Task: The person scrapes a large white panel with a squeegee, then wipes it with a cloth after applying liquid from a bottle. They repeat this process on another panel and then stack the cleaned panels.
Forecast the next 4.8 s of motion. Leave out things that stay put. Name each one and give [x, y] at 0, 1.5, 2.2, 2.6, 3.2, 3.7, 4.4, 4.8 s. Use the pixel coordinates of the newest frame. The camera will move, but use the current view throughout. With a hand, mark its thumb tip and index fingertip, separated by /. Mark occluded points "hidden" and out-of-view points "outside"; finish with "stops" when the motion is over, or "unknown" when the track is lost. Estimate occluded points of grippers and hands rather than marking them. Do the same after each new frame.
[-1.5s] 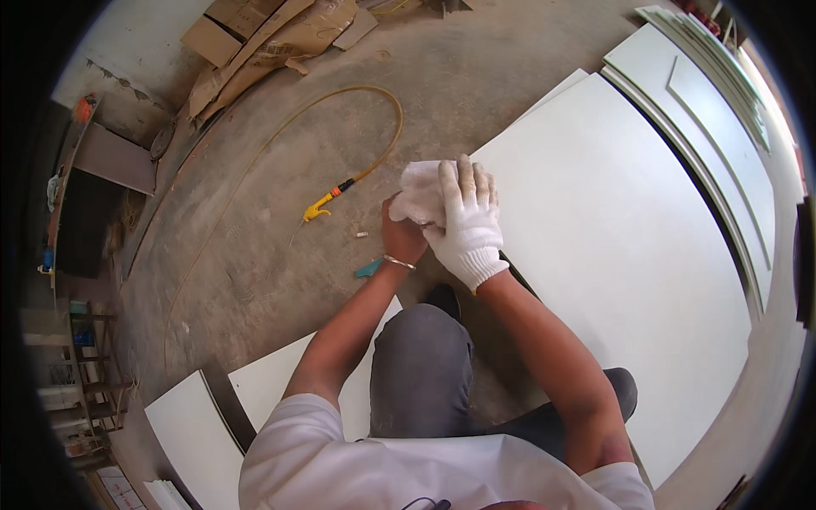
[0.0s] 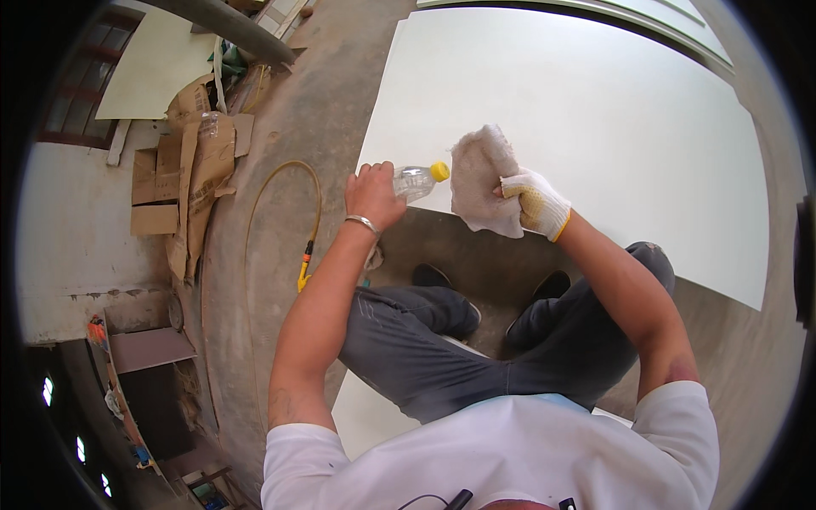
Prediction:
white wiping cloth: [485, 181] [441, 190] [378, 178] [395, 70] [378, 125] [393, 98] [400, 74] [409, 38]
clear plastic bottle with yellow cap: [411, 182] [395, 189] [330, 232] [326, 243] [321, 225] stops
left hand: [400, 196]/[389, 179] [392, 200]/[377, 182] [330, 230]/[317, 236] [331, 241]/[318, 246] [415, 206]/[415, 193] [431, 189]/[431, 177] [429, 188]/[429, 170] [443, 104]/[430, 88]
right hand: [500, 184]/[490, 174] [469, 150]/[444, 159] [386, 207]/[366, 194] [389, 83]/[374, 80] [370, 129]/[362, 131] [395, 118]/[381, 115] [404, 88]/[390, 85] [400, 49]/[397, 44]

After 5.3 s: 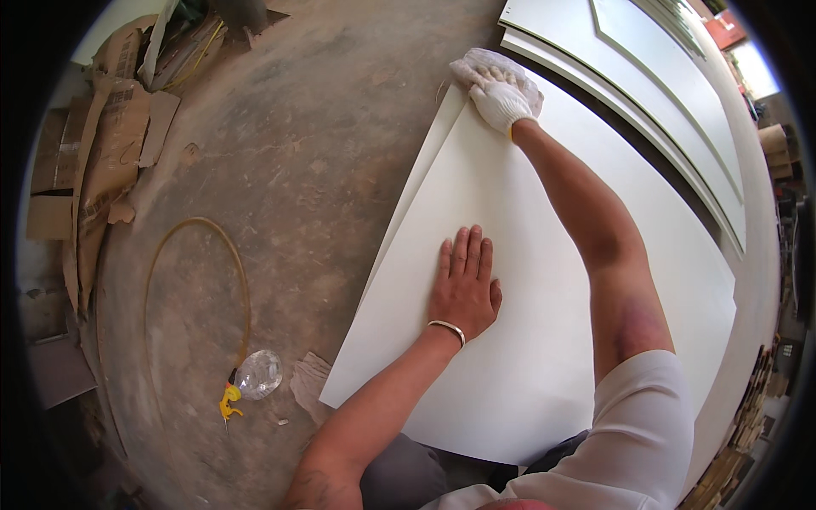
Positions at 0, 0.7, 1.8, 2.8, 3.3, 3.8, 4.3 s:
white wiping cloth: [497, 76] [504, 54] [477, 115] [477, 124] [402, 249] [357, 377] [342, 352]
left hand: [495, 280]/[483, 239] [494, 287]/[481, 244] [495, 285]/[482, 243] [470, 408]/[487, 387] [468, 436]/[469, 410] [476, 428]/[476, 403] [472, 430]/[476, 404]
right hand: [473, 91]/[469, 72] [488, 63]/[487, 51] [473, 127]/[461, 109] [468, 146]/[458, 120] [394, 275]/[371, 253] [363, 398]/[337, 383] [359, 367]/[338, 353]

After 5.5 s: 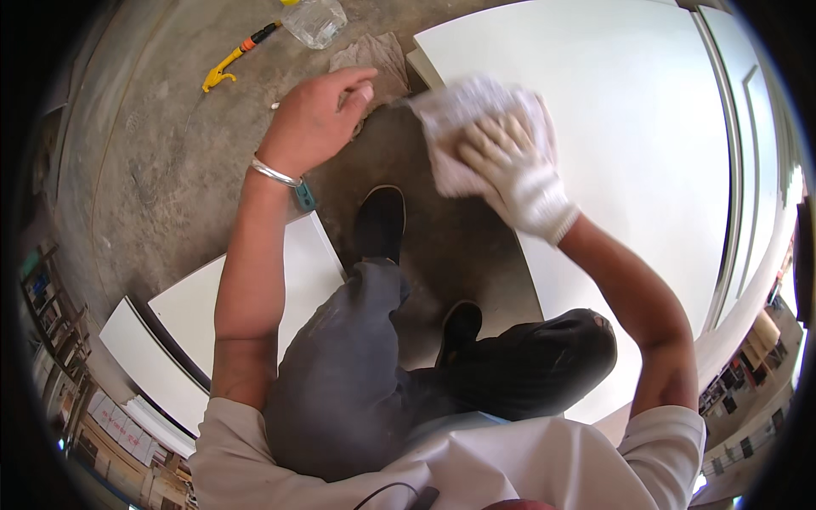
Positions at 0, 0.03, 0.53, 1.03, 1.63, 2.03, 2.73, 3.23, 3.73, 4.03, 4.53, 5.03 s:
white wiping cloth: [485, 134] [497, 166] [498, 165] [491, 135] [508, 182] [491, 119] [541, 324] [544, 301] [548, 325] [555, 357] [566, 403] [570, 412]
left hand: [380, 104]/[381, 86] [370, 92]/[371, 74] [408, 77]/[444, 38] [391, 80]/[432, 38] [393, 77]/[438, 43] [394, 77]/[441, 43] [383, 64]/[432, 31] [356, 37]/[412, 10] [409, 43]/[437, 11] [501, 155]/[547, 139] [504, 248]/[553, 230] [506, 257]/[564, 246]
right hand: [480, 177]/[467, 141] [497, 211]/[484, 175] [467, 201]/[473, 167] [449, 163]/[463, 130] [486, 213]/[498, 179] [449, 146]/[458, 121] [518, 333]/[536, 317] [518, 314]/[537, 298] [521, 336]/[545, 325] [533, 355]/[555, 346] [559, 396]/[572, 397] [559, 406]/[574, 406]

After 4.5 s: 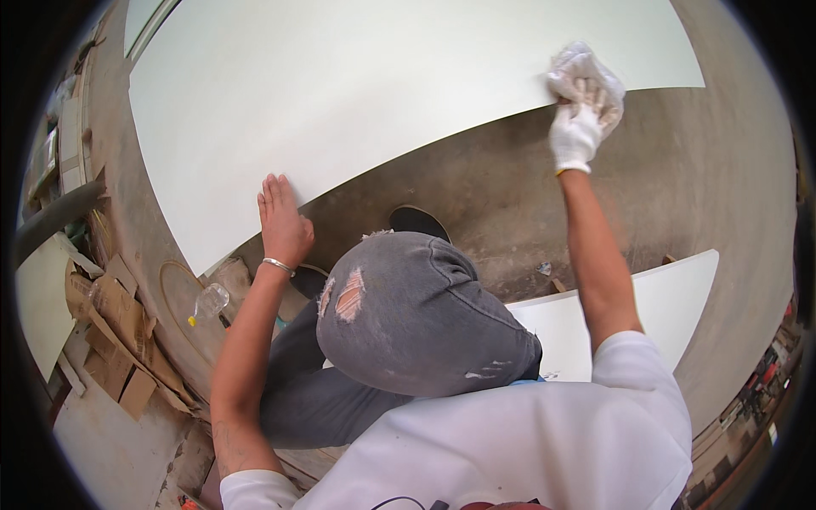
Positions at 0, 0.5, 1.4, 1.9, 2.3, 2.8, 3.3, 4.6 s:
white wiping cloth: [585, 84] [608, 78] [500, 106] [648, 75] [465, 116] [454, 80] [503, 54] [530, 90]
clear plastic bottle with yellow cap: [210, 303] [210, 303] [210, 303] [210, 303] [210, 303] [210, 303] [210, 303] [332, 88]
left hand: [295, 219]/[277, 178] [310, 210]/[286, 164] [304, 218]/[284, 168] [312, 217]/[287, 165] [295, 221]/[293, 174] [242, 278]/[240, 261] [244, 303]/[237, 311] [323, 99]/[304, 73]
right hand: [567, 97]/[576, 72] [592, 96]/[598, 70] [487, 147]/[483, 112] [637, 82]/[649, 73] [448, 152]/[448, 122] [501, 74]/[477, 52] [590, 70]/[570, 57] [566, 89]/[537, 68]

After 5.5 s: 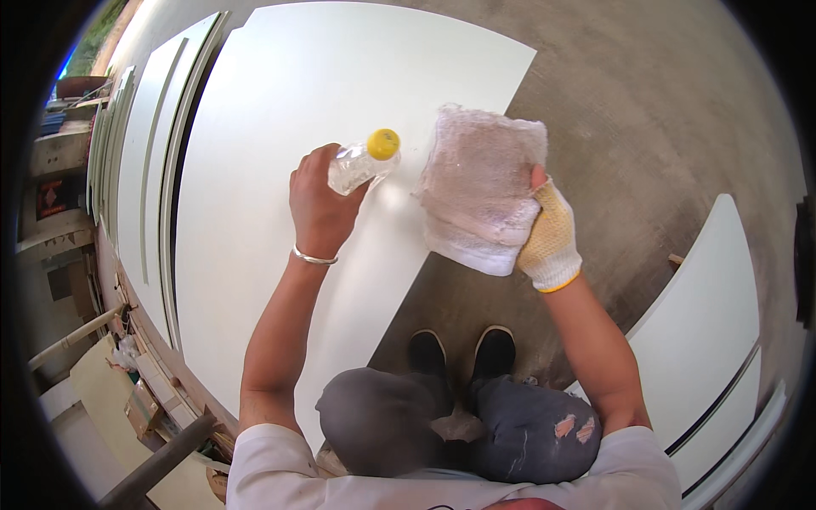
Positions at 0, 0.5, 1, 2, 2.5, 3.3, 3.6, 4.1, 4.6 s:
white wiping cloth: [482, 189] [507, 131] [561, 55] [572, 82] [553, 60] [408, 30] [467, 40] [380, 14] outside
clear plastic bottle with yellow cap: [361, 166] [333, 96] [343, 95] [343, 95] [343, 95] [343, 115] [297, 120] [247, 134] [247, 134]
left hand: [365, 175]/[343, 148] [354, 142]/[317, 111] [350, 173]/[324, 131] [332, 194]/[307, 156] [333, 196]/[314, 158] [349, 171]/[321, 143] [311, 160]/[282, 149] [325, 203]/[285, 195] [340, 188]/[296, 181]
right hand: [541, 167]/[507, 155] [500, 169]/[497, 131] [548, 102]/[552, 72] [553, 98]/[553, 69] [548, 92]/[547, 56] [385, 38]/[387, 18] [449, 65]/[444, 37] [389, 36]/[379, 10] [350, 7]/outside

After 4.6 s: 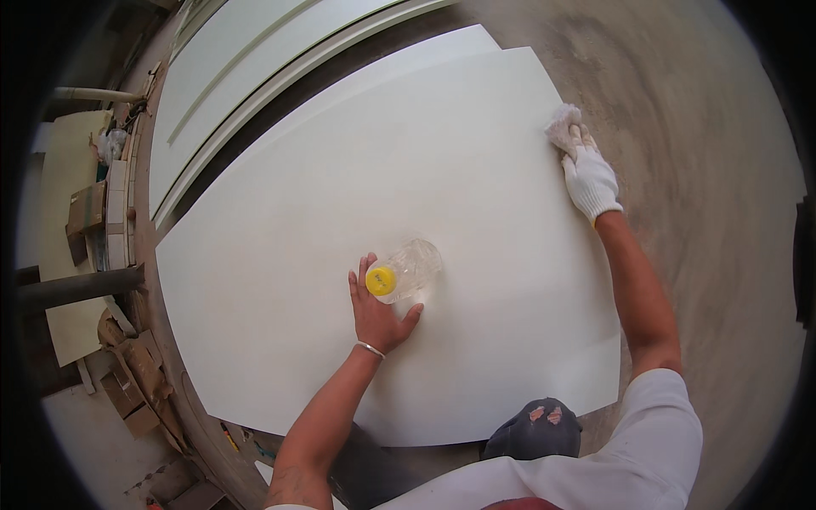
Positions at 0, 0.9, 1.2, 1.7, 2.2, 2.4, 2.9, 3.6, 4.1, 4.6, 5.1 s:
white wiping cloth: [567, 129] [523, 45] [593, 193] [521, 44] [600, 305] [574, 168] [518, 232] [602, 296] [555, 334] [585, 244] [382, 89]
clear plastic bottle with yellow cap: [411, 270] [411, 270] [411, 270] [411, 270] [411, 270] [411, 270] [411, 270] [411, 270] [355, 259] [323, 263] [323, 263]
left hand: [420, 305]/[393, 263] [427, 298]/[389, 259] [427, 303]/[394, 263] [421, 302]/[395, 261] [410, 302]/[389, 265] [402, 297]/[379, 258] [390, 281]/[362, 244] [410, 276]/[379, 237] [386, 255]/[363, 226] [323, 262]/[299, 235] [306, 275]/[289, 250]
right hand: [566, 155]/[575, 127] [525, 58]/[526, 43] [591, 225]/[597, 187] [518, 57]/[524, 41] [573, 338]/[595, 305] [556, 195]/[573, 167] [486, 260]/[493, 230] [571, 305]/[594, 282] [533, 361]/[542, 332] [558, 243]/[573, 220] [361, 110]/[359, 92]

